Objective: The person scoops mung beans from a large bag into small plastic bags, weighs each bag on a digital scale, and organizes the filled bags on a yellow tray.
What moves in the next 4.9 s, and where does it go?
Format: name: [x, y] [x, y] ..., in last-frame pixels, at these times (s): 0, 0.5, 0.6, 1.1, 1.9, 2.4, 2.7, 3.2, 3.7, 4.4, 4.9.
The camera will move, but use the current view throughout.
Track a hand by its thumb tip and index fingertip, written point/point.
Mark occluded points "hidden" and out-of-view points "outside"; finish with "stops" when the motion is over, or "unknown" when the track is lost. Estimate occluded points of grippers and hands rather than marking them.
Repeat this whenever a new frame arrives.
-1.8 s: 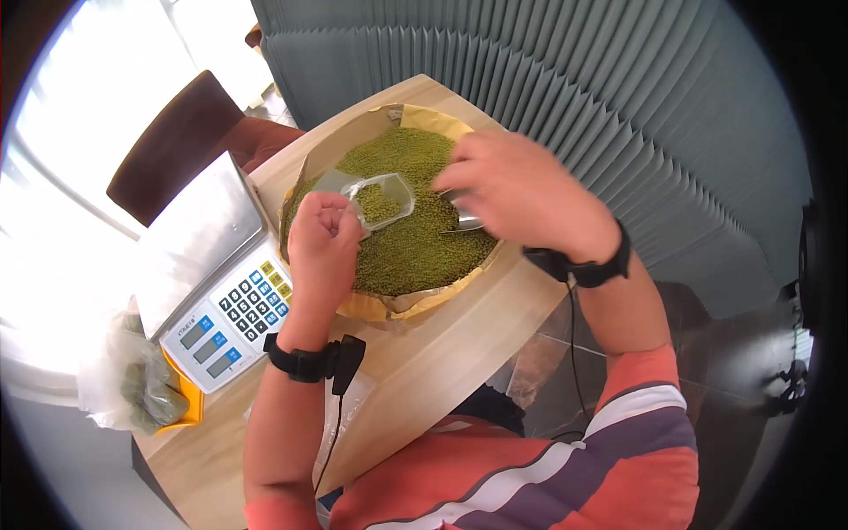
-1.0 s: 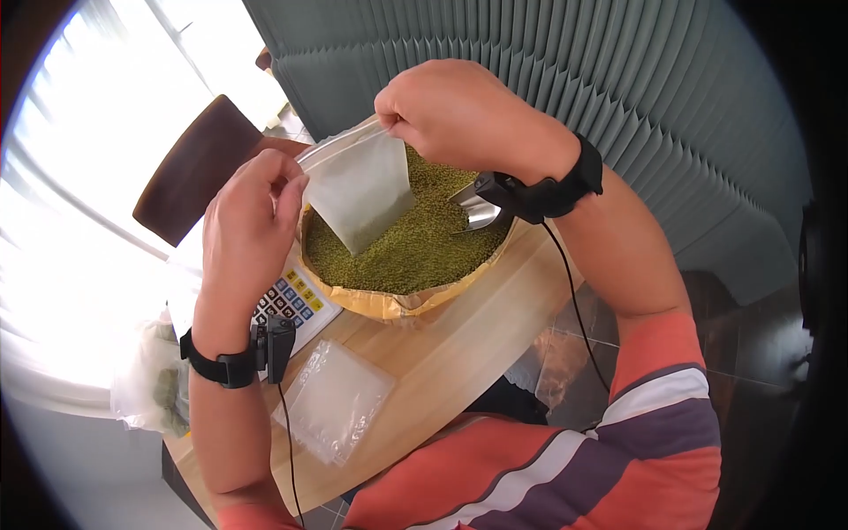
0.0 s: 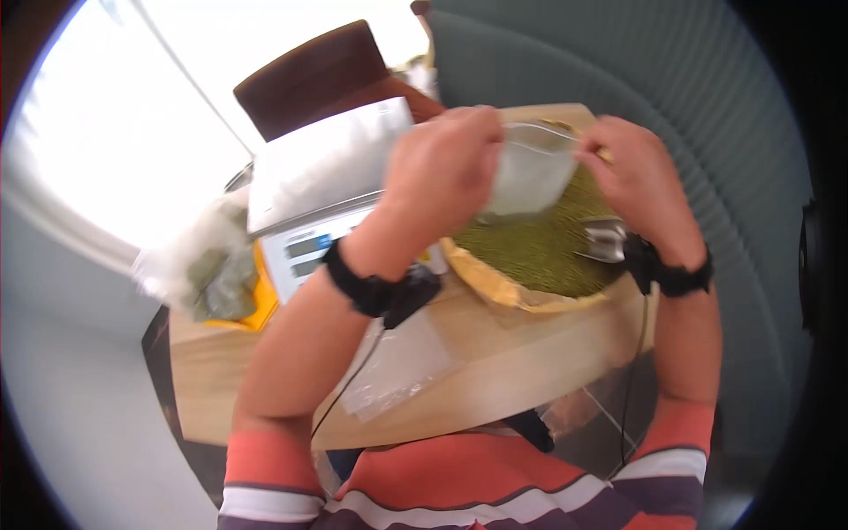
clear zip bag of mung beans: [530, 170] [495, 125] [434, 110] [317, 124] [319, 131] [319, 131] [319, 131] [319, 131] [319, 131] [255, 133] [127, 235]
left hand: [490, 146]/[492, 141] [410, 88]/[403, 60] [337, 70]/[334, 59] [243, 120]/[240, 115] [385, 345]/[387, 342] [384, 345]/[387, 341] [385, 346]/[389, 342] [381, 343]/[386, 337] [373, 345]/[379, 334] [192, 89]/[196, 98] [99, 203]/[106, 205]
right hand: [586, 155]/[592, 152] [544, 75]/[552, 74] [476, 53]/[480, 50] [331, 80]/[335, 73] [390, 336]/[399, 335] [391, 328]/[399, 328] stops

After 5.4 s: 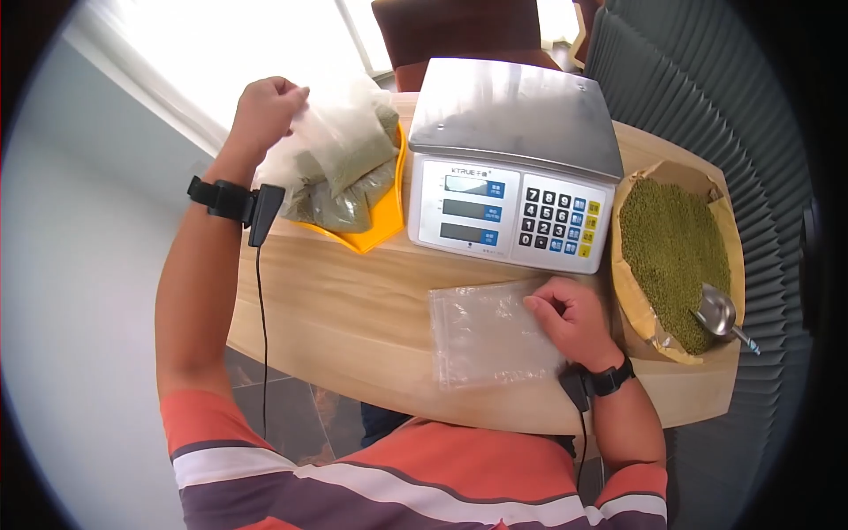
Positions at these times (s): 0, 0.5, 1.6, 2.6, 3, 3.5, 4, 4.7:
clear zip bag: hidden hidden [504, 331] [681, 252] [685, 266] [708, 279] [731, 269] [706, 210]
left hand: [308, 88]/[303, 104] [306, 91]/[299, 82] [451, 324]/[438, 313] [637, 252]/[625, 270] [621, 274]/[626, 272] [676, 271]/[690, 265] [697, 259]/[703, 251] [665, 203]/[677, 189]
right hand: [530, 304]/[535, 307] [532, 306]/[537, 309] [532, 306]/[535, 305] [710, 298]/[727, 244] [727, 292]/[706, 271] [714, 281]/[696, 303] [747, 285]/[754, 284] [742, 345]/[745, 340]

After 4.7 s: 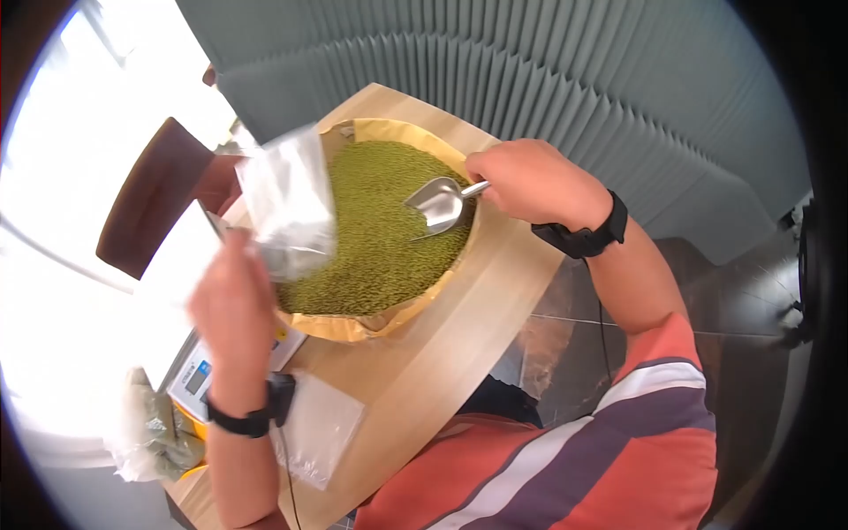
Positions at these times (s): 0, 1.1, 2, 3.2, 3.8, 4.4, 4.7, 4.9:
clear zip bag: [289, 201] [292, 221] [308, 223] [328, 240] [334, 241] [292, 226] [315, 237] [330, 242]
metal scoop: [440, 205] [353, 259] [396, 205] [418, 213] [418, 255] [371, 227] [375, 216] [422, 192]
left hand: [249, 261]/[241, 242] [266, 259]/[257, 269] [335, 249]/[325, 259] [289, 250]/[286, 258] [301, 256]/[296, 243] [310, 252]/[305, 246] [301, 251]/[299, 251] [299, 254]/[297, 251]
right hand: [489, 191]/[489, 180] [382, 245]/[377, 235] [442, 193]/[443, 186] [447, 190]/[442, 183] [444, 229]/[432, 223] [413, 211]/[409, 201] [419, 197]/[420, 188] [463, 174]/[458, 162]

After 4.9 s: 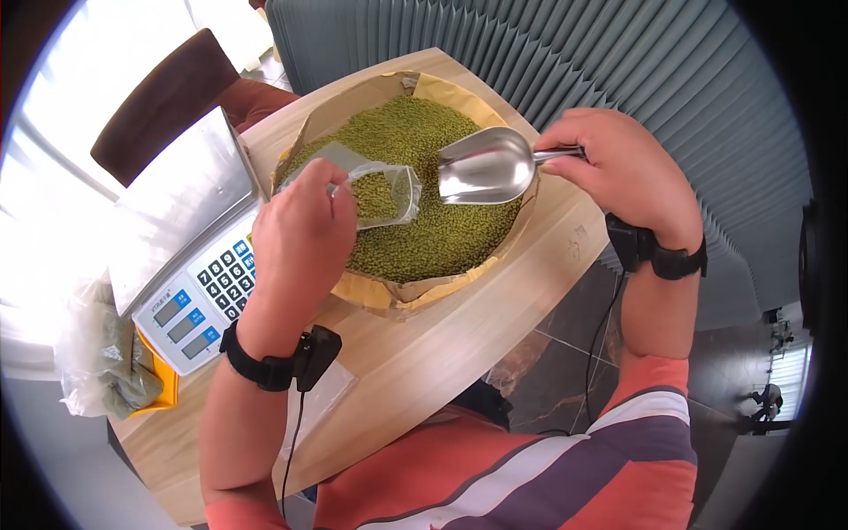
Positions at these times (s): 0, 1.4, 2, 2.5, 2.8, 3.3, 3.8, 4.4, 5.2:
clear zip bag: [368, 188] [338, 186] [337, 109] [127, 164] [132, 184] stops
metal scoop: [488, 167] [478, 183] stops
left hand: [340, 190]/[335, 187] [307, 171]/[305, 164] [215, 87]/[203, 98] [48, 179]/[48, 178] [62, 202]/[54, 169] [223, 364]/[226, 377] [249, 369]/[264, 380] [257, 366]/[267, 381] [261, 365]/[270, 379]
right hand: [552, 163]/[545, 150] [407, 188]/[400, 179] [401, 21]/[417, 26] [125, 95]/[146, 85] [119, 139]/[131, 129] [208, 355]/[220, 353] [258, 354]/[255, 353] stops

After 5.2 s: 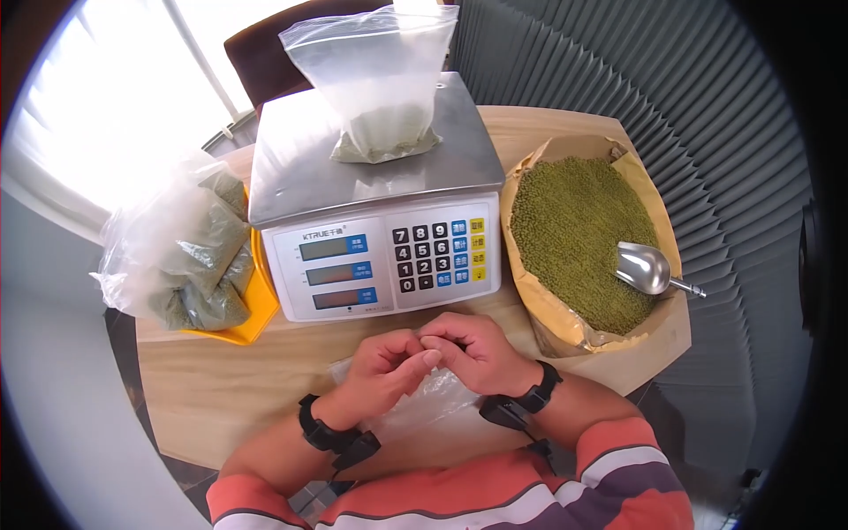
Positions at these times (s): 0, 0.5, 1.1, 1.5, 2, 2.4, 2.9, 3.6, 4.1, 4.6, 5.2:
clear zip bag: [376, 87] [376, 87] [376, 87] [364, 80] [123, 268] [169, 300] [156, 349] [176, 361] stops
clear zip bag: hidden hidden hidden hidden hidden hidden hidden [400, 390] [409, 386] [413, 390] [474, 385]
left hand: [432, 354]/[428, 369] [418, 349]/[408, 365] [398, 82]/outside [337, 30]/[309, 36] [56, 229]/[65, 230] [116, 294]/[119, 293] [107, 332]/[106, 325] [326, 425]/[331, 407] [339, 404]/[358, 393] [367, 426]/[369, 422] [441, 411]/[449, 410]
right hand: [429, 345]/[419, 344] [429, 349]/[427, 351] [427, 354]/[422, 352] [426, 352]/[422, 352] [420, 351]/[416, 352] [419, 349]/[416, 353] [419, 349]/[416, 352] [420, 346]/[415, 348] [423, 344]/[415, 350] [450, 345]/[433, 351] [477, 447]/[490, 414]

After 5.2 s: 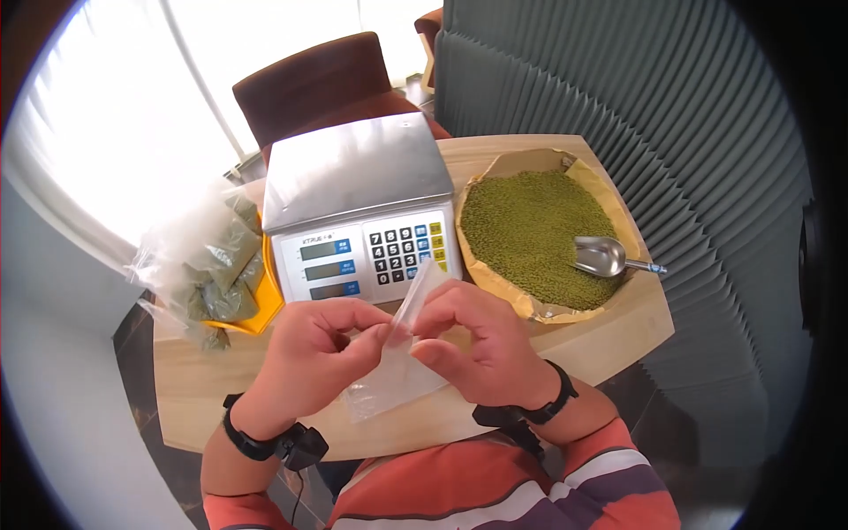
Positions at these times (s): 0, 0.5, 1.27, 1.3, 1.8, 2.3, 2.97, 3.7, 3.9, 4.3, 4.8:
clear zip bag: [411, 311] [455, 225] [489, 235] [487, 236] [485, 227] [551, 197] [551, 184] [551, 175] [551, 178] [564, 181] [564, 224]
metal scoop: [602, 257] [602, 257] [602, 257] [602, 257] [602, 257] [602, 257] [599, 242] [535, 222] [555, 234] [597, 213] [587, 217]
left hand: [388, 333]/[397, 338] [477, 293]/[479, 283] [485, 297]/[486, 281] [482, 296]/[483, 279] [467, 264]/[467, 256] [500, 163]/[503, 154] [529, 161]/[520, 156] [528, 166]/[516, 164] [529, 171]/[516, 168] [547, 185]/[542, 174] [561, 206]/[555, 207]
right hand: [410, 351]/[422, 332] [495, 270]/[493, 283] [513, 255]/[494, 273] [510, 255]/[492, 274] [516, 259]/[488, 268] [576, 242]/[565, 251] [636, 239]/[634, 234] [567, 227]/[571, 220] [593, 242]/[597, 236] [634, 234]/[639, 235] [630, 225]/[630, 220]

